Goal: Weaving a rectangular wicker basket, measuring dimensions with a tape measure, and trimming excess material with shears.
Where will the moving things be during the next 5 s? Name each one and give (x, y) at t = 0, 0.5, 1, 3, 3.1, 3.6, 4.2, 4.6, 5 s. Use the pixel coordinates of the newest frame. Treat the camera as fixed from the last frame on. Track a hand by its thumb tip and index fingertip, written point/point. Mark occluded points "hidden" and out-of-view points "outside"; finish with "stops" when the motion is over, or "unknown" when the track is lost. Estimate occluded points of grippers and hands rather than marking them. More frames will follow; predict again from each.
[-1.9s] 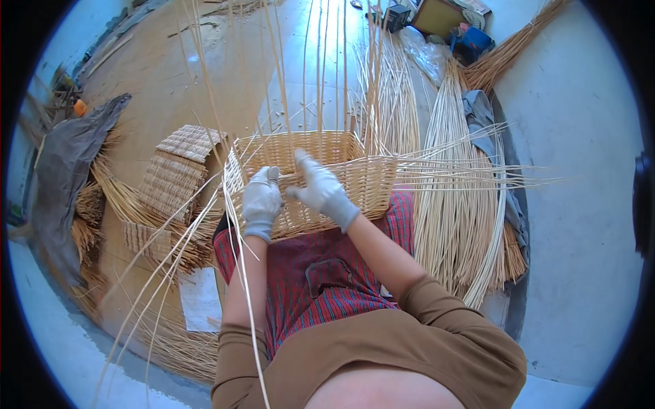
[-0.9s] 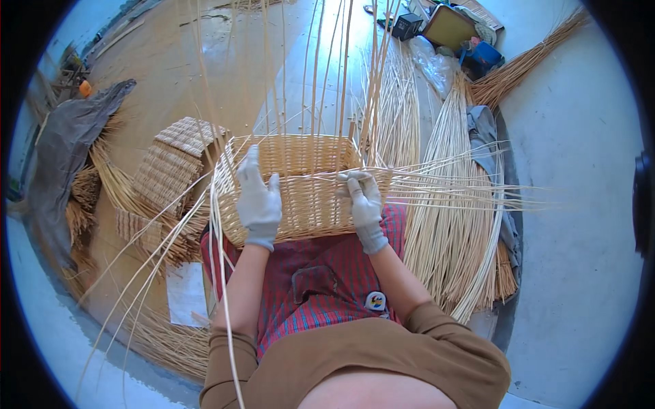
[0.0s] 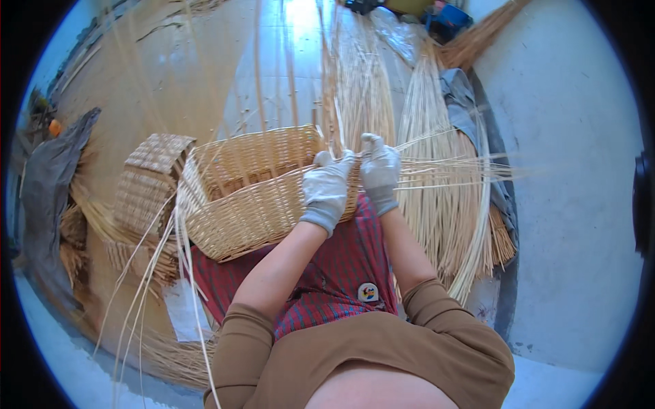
rectangular wicker basket: (268, 191) (270, 192) (266, 193) (263, 196) (266, 194) (266, 196) (263, 193) (246, 199) (253, 191)
left hand: (332, 170)/(344, 150) (204, 237)/(182, 223) (197, 231)/(185, 214) (236, 198)/(219, 175) (266, 202)/(254, 170) (297, 188)/(302, 158) (220, 214)/(214, 210) (189, 235)/(183, 229) (195, 214)/(191, 200)
right hand: (367, 146)/(369, 128) (171, 171)/(203, 155) (175, 177)/(176, 162) (295, 196)/(284, 184) (293, 164)/(290, 151) (334, 142)/(335, 129) (351, 176)/(346, 162) (194, 277)/(181, 265) (241, 212)/(232, 206)

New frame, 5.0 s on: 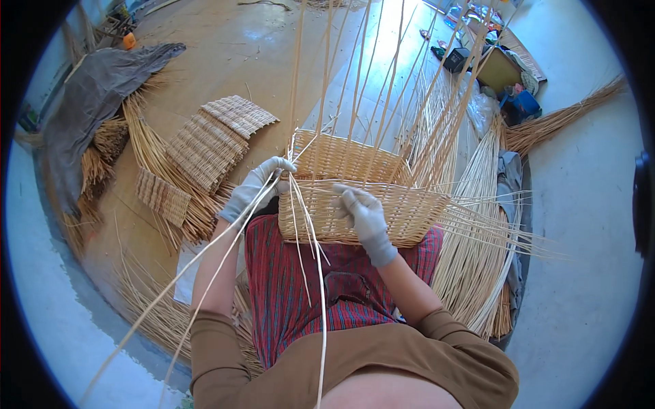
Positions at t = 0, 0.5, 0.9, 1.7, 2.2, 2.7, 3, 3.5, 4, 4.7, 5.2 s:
left hand: (293, 186)/(293, 172) (286, 183)/(272, 172) (334, 203)/(344, 172) (313, 197)/(302, 191) (283, 186)/(272, 175) (312, 208)/(309, 186) (324, 209)/(313, 166) (308, 206)/(316, 170) (353, 202)/(363, 173) (394, 202)/(412, 181) (329, 203)/(331, 168)
right hand: (340, 204)/(333, 195) (368, 176)/(374, 161) (391, 160)/(412, 139) (428, 208)/(428, 199) (284, 241)/(278, 230) (349, 179)/(343, 174) (340, 153)/(340, 143) (357, 144)/(360, 135) (393, 171)/(401, 151) (449, 188)/(462, 173) (331, 190)/(345, 159)

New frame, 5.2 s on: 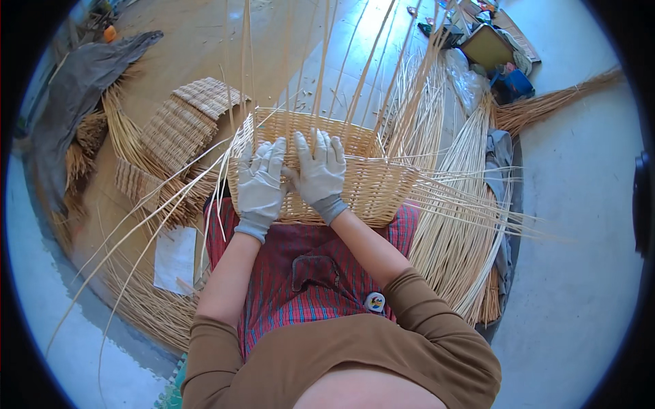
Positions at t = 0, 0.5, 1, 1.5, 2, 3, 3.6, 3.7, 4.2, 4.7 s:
left hand: (286, 182)/(283, 144) (264, 179)/(249, 164) (229, 164)/(230, 151) (237, 178)/(248, 158) (249, 161)/(245, 158) (310, 157)/(311, 143) (291, 178)/(290, 163) (251, 176)/(241, 161) (235, 171)/(228, 158) (241, 173)/(225, 164)
right hand: (286, 167)/(299, 133) (295, 181)/(300, 156) (208, 224)/(203, 208) (246, 234)/(233, 219) (268, 114)/(266, 79) (372, 152)/(393, 131) (320, 181)/(320, 164) (273, 143)/(282, 122) (245, 105)/(241, 107) (284, 131)/(274, 120)

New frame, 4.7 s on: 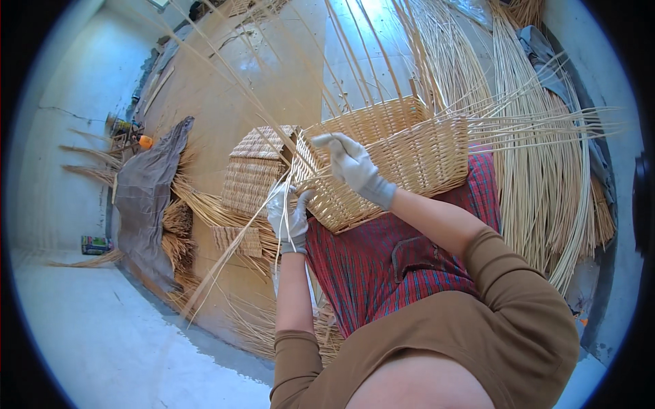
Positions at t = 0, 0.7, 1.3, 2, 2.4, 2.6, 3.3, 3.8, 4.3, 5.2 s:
rectangular wicker basket: (381, 162) (378, 163) (370, 159) (353, 167) (363, 165) (373, 160) (375, 164) (362, 163) (344, 177) (337, 177)
left hand: (310, 193)/(294, 192) (349, 185)/(325, 161) (381, 166)/(369, 147) (307, 184)/(300, 178) (297, 186)/(302, 175) (301, 182)/(308, 176) (321, 179)/(306, 176) (358, 171)/(350, 148) (320, 177)/(301, 172) (309, 191)/(296, 183)
right hand: (318, 144)/(306, 140) (358, 118)/(352, 93) (421, 158)/(412, 139) (295, 246)/(282, 235) (298, 246)/(284, 235) (331, 204)/(322, 198) (380, 140)/(377, 137) (390, 169)/(386, 150) (327, 192)/(323, 179) (315, 223)/(296, 222)

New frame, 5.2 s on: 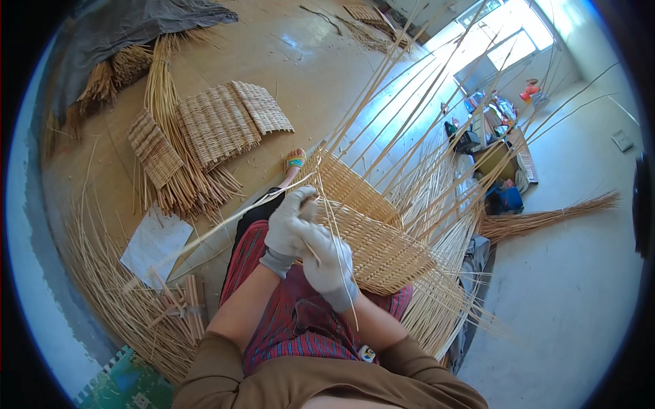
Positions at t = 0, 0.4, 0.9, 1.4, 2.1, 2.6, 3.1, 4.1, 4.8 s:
rectangular wicker basket: (363, 227) (351, 228) (363, 228) (357, 224) (366, 224) (363, 227) (363, 226) (361, 239) (348, 236)
left hand: (312, 205)/(310, 189) (320, 178)/(317, 172) (339, 222)/(346, 199) (336, 227)/(345, 210) (309, 201)/(308, 189) (319, 204)/(310, 180) (309, 197)/(310, 180) (324, 194)/(334, 179) (300, 187)/(311, 160)
right hand: (308, 240)/(298, 224) (346, 172)/(349, 164) (365, 210)/(365, 213) (339, 207)/(352, 193) (294, 232)/(297, 212) (358, 220)/(356, 212) (349, 225)/(351, 213) (374, 209)/(390, 193) (337, 226)/(350, 198)

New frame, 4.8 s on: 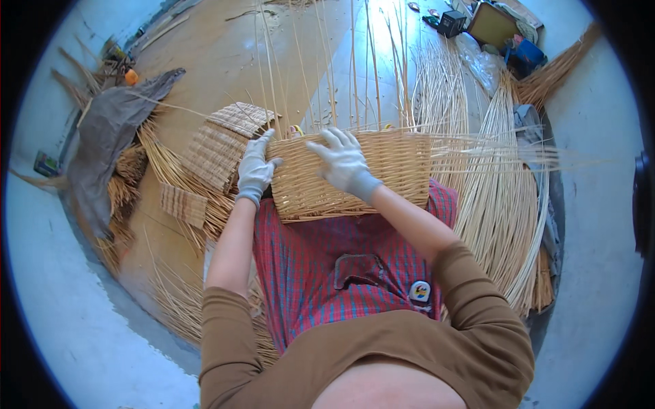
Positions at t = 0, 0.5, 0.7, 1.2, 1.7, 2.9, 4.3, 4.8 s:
small blue and white tape measure: (420, 291) (417, 298) (416, 277) (389, 280) (412, 289) (396, 277) (392, 244) (386, 244)
red-handled shears: hidden hidden hidden hidden hidden hidden (447, 248) (486, 233)
left hand: (278, 160)/(273, 135) (280, 192)/(274, 178) (344, 238)/(345, 229) (387, 262)/(382, 242) (402, 289)/(392, 274) (396, 248)/(389, 260) (389, 218)/(394, 217) (382, 223)/(389, 226)
right hand: (319, 173)/(312, 143) (417, 301)/(413, 290) (406, 282)/(413, 269) (384, 273)/(375, 257) (397, 292)/(404, 285) (366, 305)/(362, 307) (455, 250)/(460, 246) (472, 232)/(480, 223)

